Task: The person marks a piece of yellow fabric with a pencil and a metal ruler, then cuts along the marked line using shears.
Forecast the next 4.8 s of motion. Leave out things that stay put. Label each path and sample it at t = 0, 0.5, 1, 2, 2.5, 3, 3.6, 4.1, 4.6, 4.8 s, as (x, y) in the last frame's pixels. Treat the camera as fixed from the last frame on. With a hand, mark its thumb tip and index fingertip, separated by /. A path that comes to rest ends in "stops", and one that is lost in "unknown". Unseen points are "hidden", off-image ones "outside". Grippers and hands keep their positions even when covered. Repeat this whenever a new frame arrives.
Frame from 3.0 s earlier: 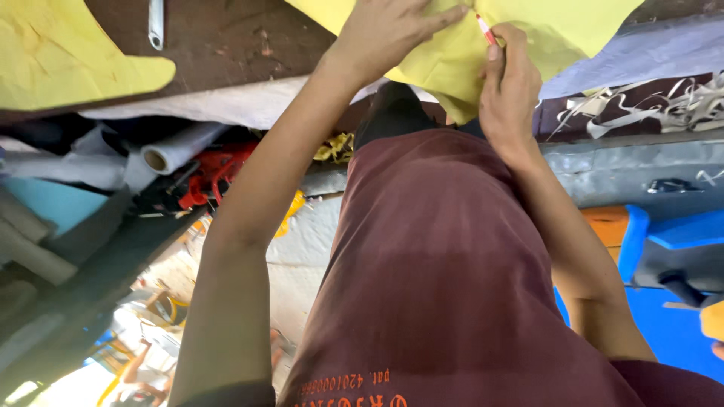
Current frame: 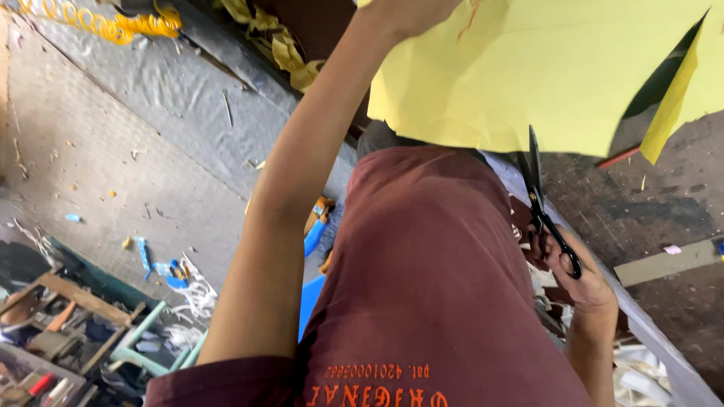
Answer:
large yellow fabric sheet: hidden (536, 65) (537, 64) (540, 59) (534, 56) (541, 58) (551, 64) (566, 79) (550, 83) (544, 85)
black shears: (541, 209) (539, 186) (535, 171) (521, 148) (515, 135) (519, 142) (608, 177) (675, 200) (662, 202) (683, 213)
right hand: (563, 256)/(544, 239) (553, 233)/(542, 208) (557, 219)/(548, 193) (537, 197)/(526, 178) (533, 188)/(525, 171) (537, 189)/(524, 173) (604, 230)/(590, 214) (654, 208)/(676, 198) (648, 200)/(650, 197) (519, 135)/(530, 130)

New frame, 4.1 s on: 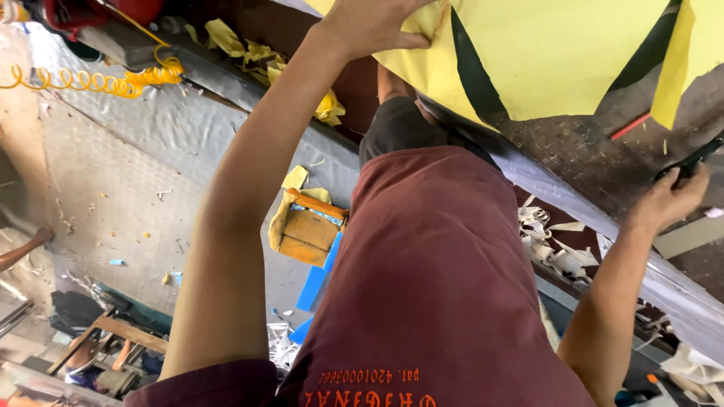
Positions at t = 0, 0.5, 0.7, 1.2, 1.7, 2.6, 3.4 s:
large yellow fabric sheet: (532, 51) (516, 58) (510, 61) (454, 17) (422, 11) outside outside
black shears: (692, 161) (666, 165) (673, 176) hidden hidden hidden hidden
right hand: (674, 172)/(697, 158) (656, 165)/(659, 161) (484, 118)/(493, 111) (455, 81)/(447, 43) (426, 95)/(442, 52) (392, 132)/(406, 135) (388, 109)/(396, 109)

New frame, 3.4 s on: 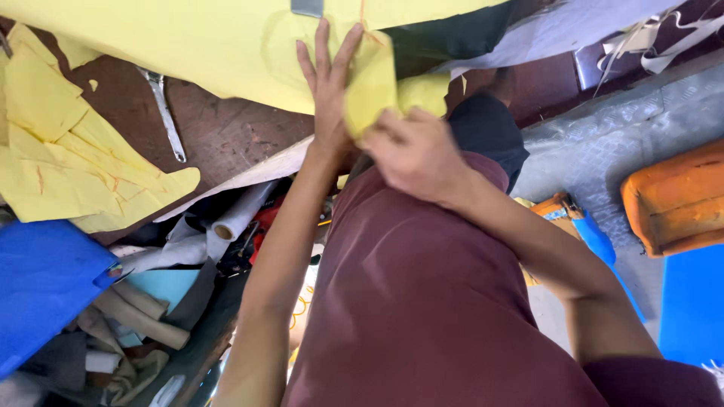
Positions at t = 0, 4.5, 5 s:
right hand: (373, 149)/(376, 144) (434, 83)/(436, 69) (440, 91)/(442, 78)

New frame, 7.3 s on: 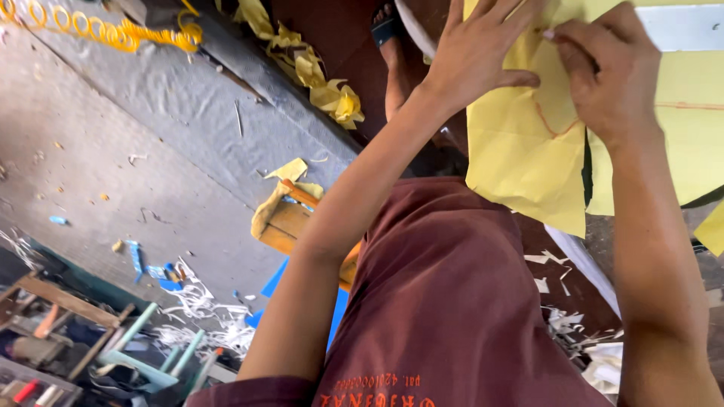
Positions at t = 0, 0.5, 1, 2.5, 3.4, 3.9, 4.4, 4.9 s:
large yellow fabric sheet: (588, 113) (574, 105) hidden (655, 48) (682, 69) (638, 52) (669, 42) (698, 33)
red pencil: (552, 35) (546, 24) (539, 64) outside outside (635, 15) (620, 12) (617, 24)
left hand: (533, 86)/outside (527, 71)/(528, 1) unknown
right hand: (566, 50)/(559, 38) (579, 48)/(564, 43) (580, 64)/(556, 61) outside (599, 86)/(594, 82) (574, 58)/(613, 14) (565, 57)/(600, 14) (547, 70)/(591, 33)

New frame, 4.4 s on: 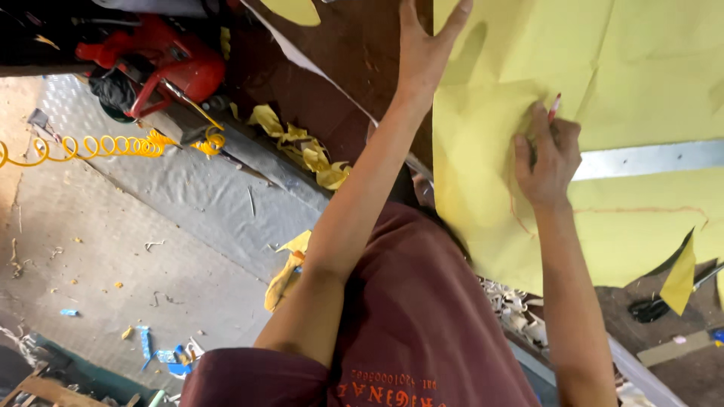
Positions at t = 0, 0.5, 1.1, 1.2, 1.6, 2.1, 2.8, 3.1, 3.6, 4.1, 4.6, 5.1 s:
large yellow fabric sheet: (587, 140) (604, 134) (589, 143) (587, 150) (577, 164) (566, 162) (572, 147) (573, 144) (585, 137) (591, 119) (586, 108) (592, 86)
red pencil: (553, 109) (553, 116) (552, 125) (550, 126) (557, 120) (530, 147) (541, 90) (543, 75) (552, 56) (563, 41) outside hidden
right hand: (518, 138)/(539, 109) (506, 148)/(535, 122) (517, 151)/(538, 122) (515, 153)/(537, 126) (518, 152)/(542, 124) (545, 156)/(537, 146) (558, 105)/(550, 96) (565, 92)/(556, 83) (572, 75)/(561, 64) (586, 43)/(575, 35) outside outside

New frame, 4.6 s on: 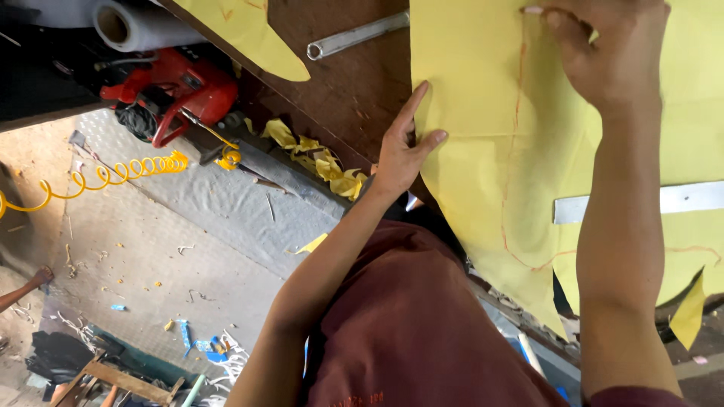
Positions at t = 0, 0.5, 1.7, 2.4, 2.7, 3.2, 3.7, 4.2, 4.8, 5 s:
large yellow fabric sheet: (571, 153) (577, 131) (553, 146) (560, 150) (565, 145) (572, 143) (578, 136) (576, 142) (567, 142) (562, 144)
red pencil: (533, 10) hidden (549, 13) (597, 66) (558, 91) (575, 41) outside outside (574, 87) (564, 112)
left hand: (448, 135)/(427, 83) (444, 134)/(428, 84) (398, 78)/(404, 43) (453, 29)/outside (458, 27)/outside (464, 26)/outside (461, 30)/outside (466, 30)/outside (464, 16)/outside (463, 4)/outside
right hand: (562, 31)/(553, 24) outside (509, 65)/(532, 31) (585, 109)/(581, 83) (581, 102)/(576, 86) (601, 52)/(595, 33) outside outside (589, 89)/(589, 80) (582, 113)/(582, 102)

